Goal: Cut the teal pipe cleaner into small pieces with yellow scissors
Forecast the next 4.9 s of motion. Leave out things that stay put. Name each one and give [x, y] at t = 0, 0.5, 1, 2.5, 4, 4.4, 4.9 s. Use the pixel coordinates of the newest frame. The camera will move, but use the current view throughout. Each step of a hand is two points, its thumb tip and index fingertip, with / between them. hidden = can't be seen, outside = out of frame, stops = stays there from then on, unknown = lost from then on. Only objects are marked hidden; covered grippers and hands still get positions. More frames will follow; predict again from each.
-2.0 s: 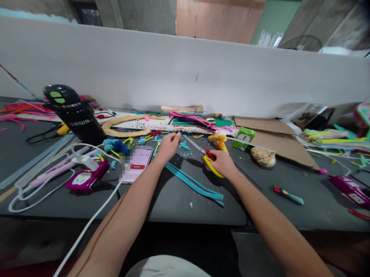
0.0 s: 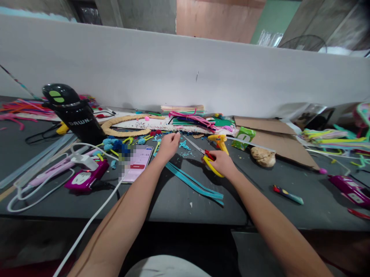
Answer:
small teal pipe cleaner piece: [179, 134] [179, 134] [179, 134] [176, 131] hidden hidden [181, 142]
left hand: [180, 134]/[177, 144] [180, 133]/[176, 144] [180, 134]/[176, 144] [177, 132]/[174, 142] [173, 144]/[173, 145] [170, 131]/[170, 133] [186, 139]/[182, 141]

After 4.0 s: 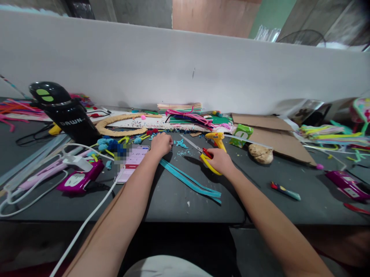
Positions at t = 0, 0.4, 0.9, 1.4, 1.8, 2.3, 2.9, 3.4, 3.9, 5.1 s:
small teal pipe cleaner piece: hidden hidden [178, 140] [177, 137] [176, 133] stops
left hand: [171, 143]/[171, 144] [166, 129]/[167, 131] [182, 137]/[179, 140] [179, 133]/[179, 140] [177, 132]/[175, 142] stops

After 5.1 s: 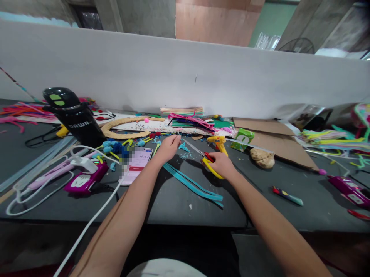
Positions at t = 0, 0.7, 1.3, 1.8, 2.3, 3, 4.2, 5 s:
small teal pipe cleaner piece: [180, 135] [178, 136] [179, 136] [179, 135] [178, 135] [178, 135] hidden [180, 144]
left hand: [181, 136]/[178, 145] [180, 136]/[177, 146] [180, 136]/[177, 147] [180, 136]/[177, 145] [179, 135]/[176, 146] [179, 136]/[177, 146] [180, 148]/[179, 149] [180, 144]/[178, 147]

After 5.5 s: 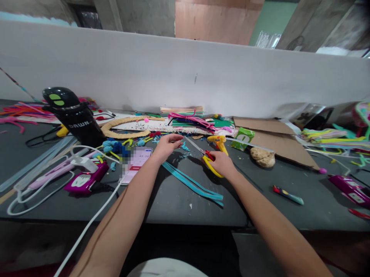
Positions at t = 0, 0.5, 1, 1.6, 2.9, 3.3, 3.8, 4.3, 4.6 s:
left hand: [184, 141]/[183, 139] [183, 139]/[184, 141] [188, 139]/[181, 149] [185, 137]/[181, 146] [181, 134]/[180, 143] stops

